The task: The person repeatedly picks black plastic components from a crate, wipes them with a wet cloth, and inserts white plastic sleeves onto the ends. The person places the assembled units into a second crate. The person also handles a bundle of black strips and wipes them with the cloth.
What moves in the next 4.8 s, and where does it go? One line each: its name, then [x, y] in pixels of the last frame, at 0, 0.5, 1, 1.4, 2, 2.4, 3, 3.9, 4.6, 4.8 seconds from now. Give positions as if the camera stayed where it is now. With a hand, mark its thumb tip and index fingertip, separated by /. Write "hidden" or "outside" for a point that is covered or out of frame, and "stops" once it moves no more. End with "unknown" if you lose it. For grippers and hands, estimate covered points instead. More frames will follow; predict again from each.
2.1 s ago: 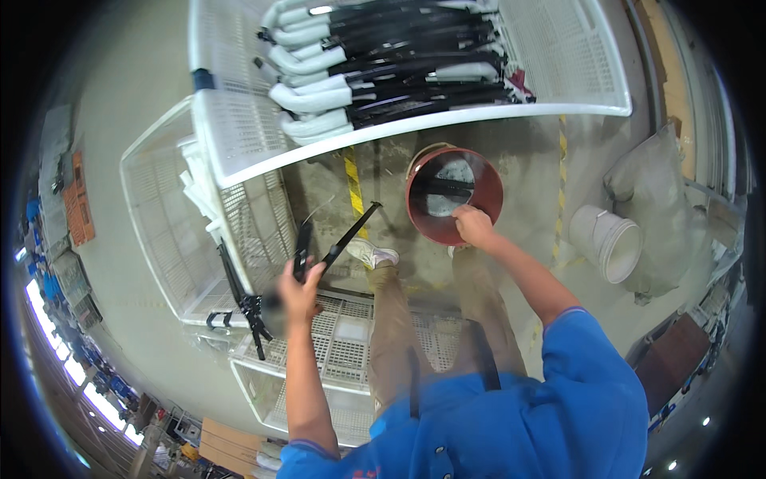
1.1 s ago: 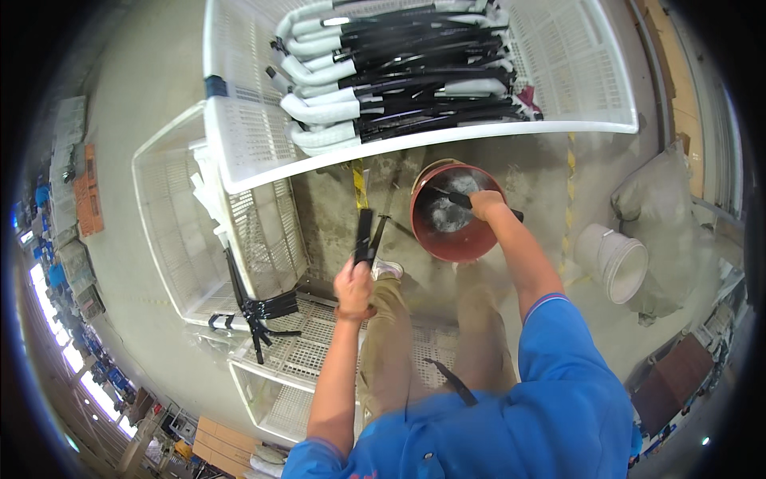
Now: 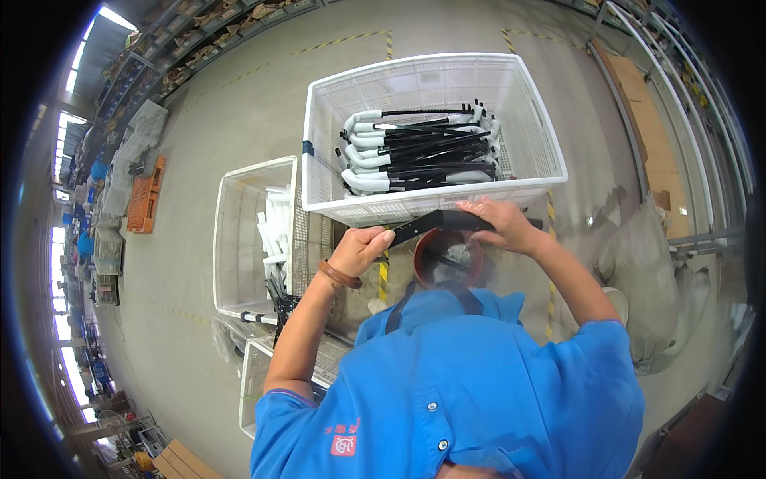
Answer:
curved black metal tube: [400, 234] [417, 254] [376, 232] [351, 261] [271, 300] [247, 330] [256, 340] [265, 342] [237, 307] [233, 310]
black foam grip: [481, 222] [481, 231] [476, 172] [441, 168] [266, 224] [234, 259] [238, 316] [252, 331] [222, 278] [220, 286]
white foam sleeve: hidden hidden hidden hidden hidden hidden hidden [264, 233] [241, 217] [213, 239]
left hand: [390, 233]/[378, 248] [409, 251]/[393, 260] [394, 257]/[387, 238] [353, 301]/[366, 296] [285, 314]/[286, 313] [247, 308]/[252, 311] [264, 333]/[265, 337] [258, 344]/[274, 338] [241, 306]/[250, 307] [232, 310]/[244, 311]
right hand: [474, 235]/[461, 204] [474, 249]/[452, 228] [460, 208]/[459, 182] [437, 185]/[431, 168] [249, 227]/[240, 222] [235, 287]/[233, 285] [256, 254]/[246, 256] [267, 240]/[271, 244] [228, 219]/[231, 227] [203, 248]/[210, 255]

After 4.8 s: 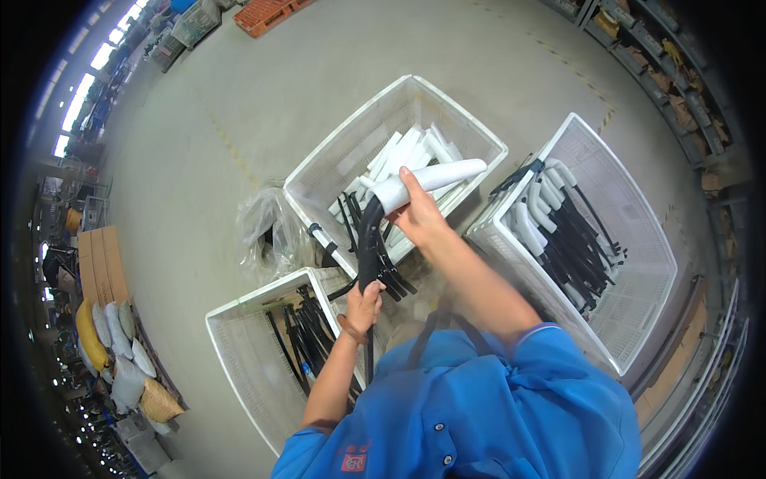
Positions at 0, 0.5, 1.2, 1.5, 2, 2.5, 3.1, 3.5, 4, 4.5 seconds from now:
curved black metal tube: [367, 275] [387, 330] [409, 370] [386, 325] [586, 235] [574, 239] hidden hidden hidden hidden
black foam grip: [369, 228] [395, 264] hidden hidden hidden hidden hidden hidden hidden hidden
white foam sleeve: [426, 181] [478, 198] [457, 295] [433, 173] [554, 144] [539, 197] hidden hidden hidden hidden
curved black metal tube: hidden hidden hidden hidden hidden [380, 242] [383, 251] [428, 218] [540, 324] [475, 306]
left hand: [372, 279]/[381, 287] [413, 341]/[405, 344] [446, 362]/[438, 357] [425, 278]/[414, 270] [561, 211]/[553, 204] [385, 307]/[384, 308] [399, 376]/[400, 376] [379, 347]/[377, 344] [529, 338]/[541, 311] [477, 292]/[474, 291]
right hand: [405, 178]/[394, 185] [510, 198]/[505, 167] [449, 290]/[450, 289] [441, 312]/[437, 293] [591, 268]/[596, 269] [576, 237]/[578, 225] [388, 276]/[400, 275] [476, 247]/[491, 246] [533, 330]/[543, 315] [505, 353]/[505, 346]

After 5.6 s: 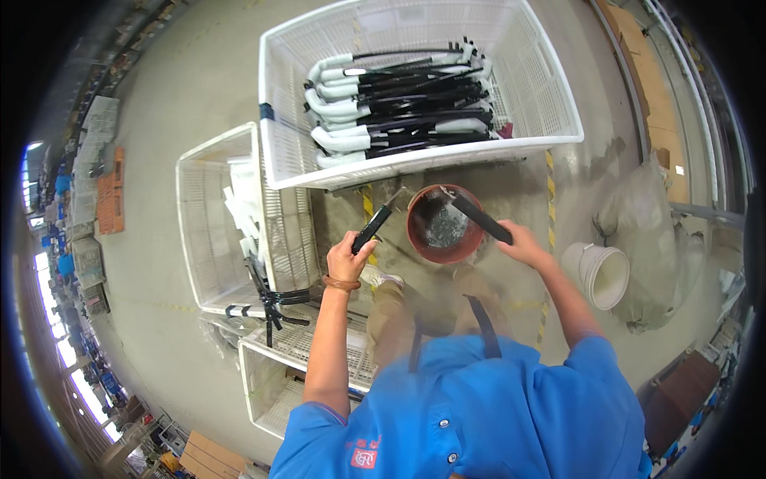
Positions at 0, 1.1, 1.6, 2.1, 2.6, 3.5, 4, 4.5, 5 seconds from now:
curved black metal tube: [372, 228] [402, 261] [403, 287] [349, 258] [324, 316] [244, 357] [261, 369] [260, 345] [195, 326]
black foam grip: [481, 218] [489, 244] [458, 275] [555, 156] [408, 146] [217, 318] [277, 377] [286, 360] [200, 314]
white foam sleeve: hidden hidden hidden hidden hidden hidden [276, 201] [275, 214] [211, 211]
left hand: [373, 242]/[360, 239] [413, 282]/[388, 261] [432, 307]/[396, 280] [365, 327]/[343, 282] [368, 361]/[369, 359] [257, 344]/[263, 347] [294, 384]/[312, 378] [294, 358]/[308, 356] [222, 330]/[232, 330]
right hand: [499, 247]/[498, 228] [484, 257]/[472, 222] [463, 292]/[450, 261] [513, 196]/[523, 163] [412, 169]/[408, 139] [205, 275]/[196, 280] [275, 209]/[272, 209] [280, 204]/[279, 202] [207, 214]/[209, 215]

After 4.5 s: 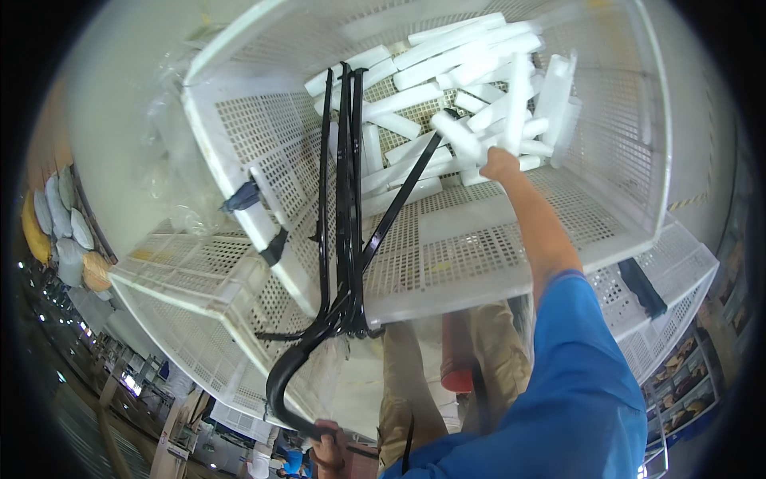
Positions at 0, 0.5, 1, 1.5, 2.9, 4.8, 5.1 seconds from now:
curved black metal tube: [309, 428] [291, 459] [314, 452] outside [528, 448] hidden hidden
black foam grip: [278, 381] [263, 389] [322, 436] outside hidden hidden hidden
white foam sleeve: [464, 140] [595, 275] outside outside [592, 415] hidden hidden
left hand: [323, 434]/[333, 428] [322, 472]/[328, 458] [343, 456]/[331, 447] outside [350, 393]/[349, 389] [191, 290]/[185, 278] [200, 280]/[197, 274]
right hand: [490, 164]/[489, 151] [595, 261]/[579, 227] outside unknown

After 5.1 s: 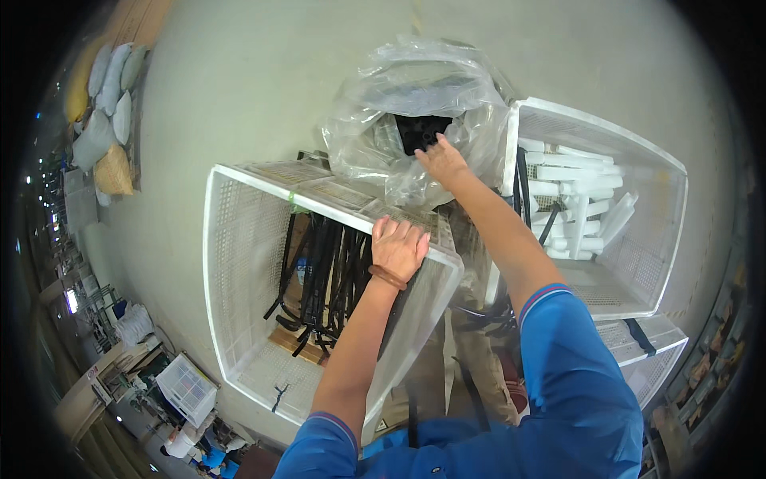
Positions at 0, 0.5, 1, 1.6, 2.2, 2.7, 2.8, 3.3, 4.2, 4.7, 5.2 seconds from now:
bundle of black foam grips: [421, 132] [421, 132] [421, 132] [435, 125] [434, 135] [432, 139] [432, 139] [425, 142] [422, 110] [433, 92] [546, 128]
large clear plastic bag: [416, 122] [419, 127] [422, 134] [427, 166] [426, 173] [427, 180] [426, 181] [424, 177] [422, 158] [403, 148] [421, 128]
left hand: [424, 237]/[420, 231] [424, 235]/[418, 229] [425, 159]/[424, 150] [415, 174]/[413, 170] [416, 186]/[412, 181] [418, 186]/[413, 181] [420, 187]/[414, 181] [422, 184]/[414, 179] [415, 145]/[417, 153] [416, 163]/[424, 168] [456, 231]/[452, 204]
right hand: [442, 173]/[429, 161] [481, 217]/[476, 211] [421, 133]/[427, 122] [442, 136]/[452, 122] [459, 156]/[469, 145] [463, 162]/[473, 150] [461, 163]/[472, 151] [449, 165]/[462, 153] [464, 146]/[475, 143] [438, 160]/[451, 147] [490, 233]/[515, 184]

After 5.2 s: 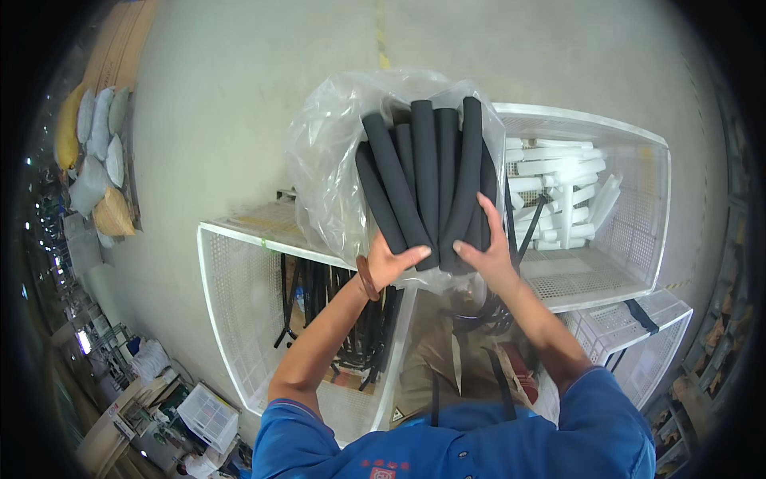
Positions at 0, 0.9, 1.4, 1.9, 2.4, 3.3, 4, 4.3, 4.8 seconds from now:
bundle of black foam grips: [429, 182] [493, 423] [526, 462] [517, 394] [507, 382] [503, 386] [483, 380] [483, 387] [492, 382]
left hand: [424, 248]/[420, 223] [450, 466]/[459, 449] [497, 475]/[515, 455] [490, 411]/[505, 393] [488, 408]/[498, 398] [457, 400]/[463, 395] [456, 398]/[459, 393] stops
right hand: [456, 246]/[476, 195] [481, 470]/[518, 451] outside/[514, 471] [499, 411]/[508, 405] [499, 382]/[516, 383] [492, 374]/[507, 368] [480, 374]/[491, 367] [479, 381]/[482, 374] [488, 358]/[504, 352]

